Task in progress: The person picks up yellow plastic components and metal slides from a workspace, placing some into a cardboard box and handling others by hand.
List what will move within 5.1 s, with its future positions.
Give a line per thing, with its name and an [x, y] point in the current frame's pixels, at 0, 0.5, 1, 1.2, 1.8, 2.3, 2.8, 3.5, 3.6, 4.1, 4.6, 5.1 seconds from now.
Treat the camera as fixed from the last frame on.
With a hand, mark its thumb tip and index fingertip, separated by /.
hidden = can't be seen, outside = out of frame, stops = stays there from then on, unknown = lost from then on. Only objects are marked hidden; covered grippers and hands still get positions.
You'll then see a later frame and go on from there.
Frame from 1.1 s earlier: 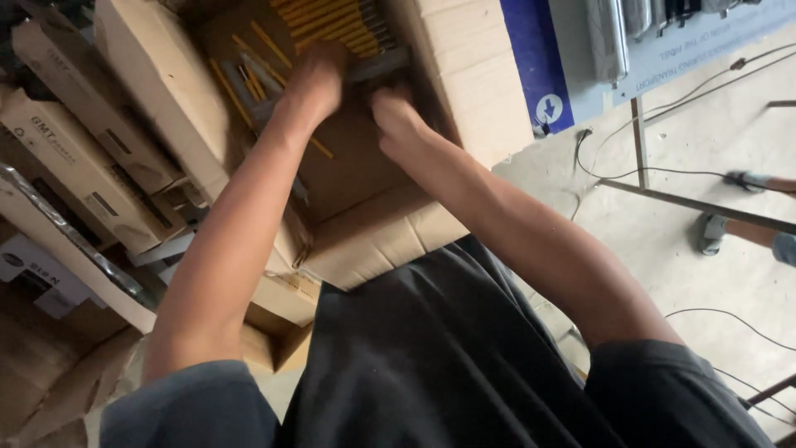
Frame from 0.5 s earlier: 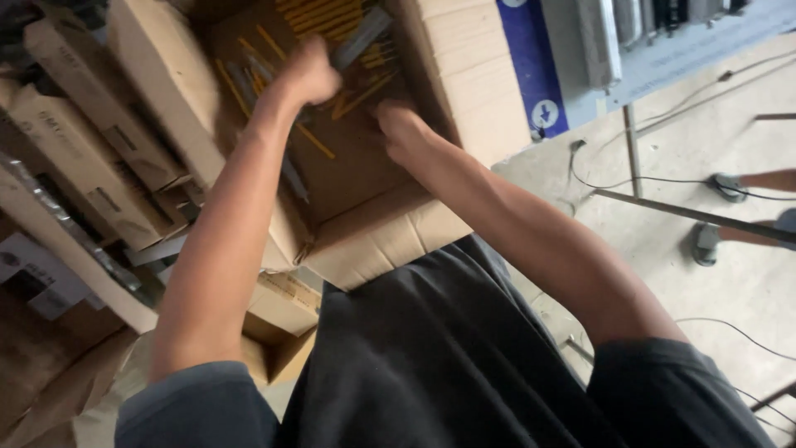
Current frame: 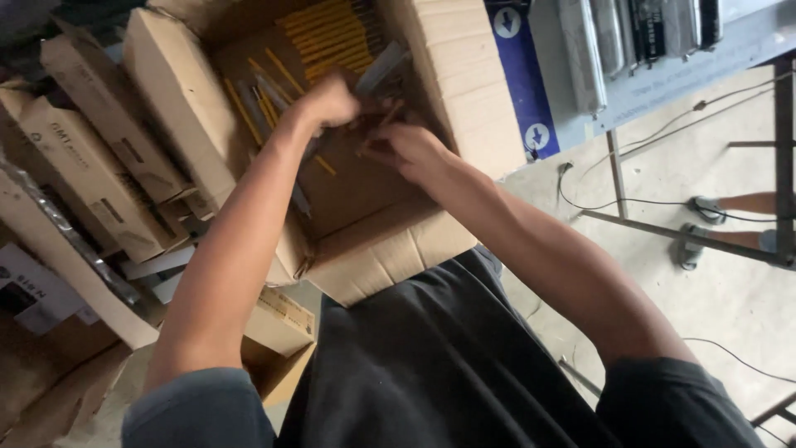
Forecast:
bundle of metal slides: [347, 102] [339, 105] [320, 88] [265, 114] [260, 304] [270, 310] [270, 317] [259, 319] [258, 318] [270, 304] [256, 303] [275, 301]
small bunch of yellow plastic sticks: [379, 128] [371, 118] [360, 108] [360, 108] [353, 118] [353, 127] [355, 125] hidden hidden hidden hidden hidden
few yellow plastic sticks: [284, 72] [284, 72] [284, 72] [284, 72] [284, 72] [284, 72] [284, 72] [284, 72] [274, 73] [266, 72] [323, 128] [347, 132]
left hand: [369, 108]/[351, 104] [344, 97]/[352, 103] [345, 87]/[339, 89] [314, 98]/[312, 97] [279, 281]/[289, 266] [296, 291]/[307, 280] [288, 293]/[299, 283] [278, 295]/[286, 287] [279, 293]/[287, 285] [290, 285]/[296, 274] [282, 280]/[291, 274] [303, 285]/[312, 276]
right hand: [369, 133]/[369, 124] [375, 127]/[378, 122] [357, 132]/[359, 130] [375, 139]/[378, 132] [392, 144]/[367, 104] [381, 148]/[354, 109] [364, 108]/[351, 100] [330, 104]/[326, 93] [303, 113]/[303, 78] [299, 83]/[287, 76] [356, 119]/[357, 115] [367, 129]/[371, 130]

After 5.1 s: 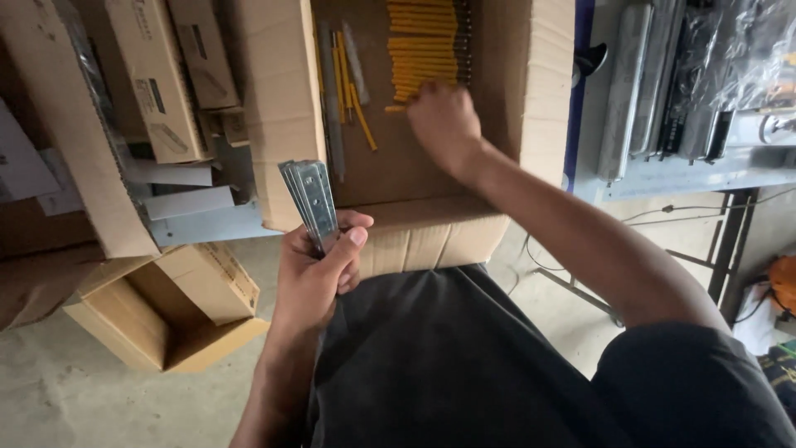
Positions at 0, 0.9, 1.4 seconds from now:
bundle of metal slides: [325, 236] [401, 59] [359, 58]
left hand: [361, 228]/[369, 223] [431, 44]/[416, 41] [362, 60]/[365, 62]

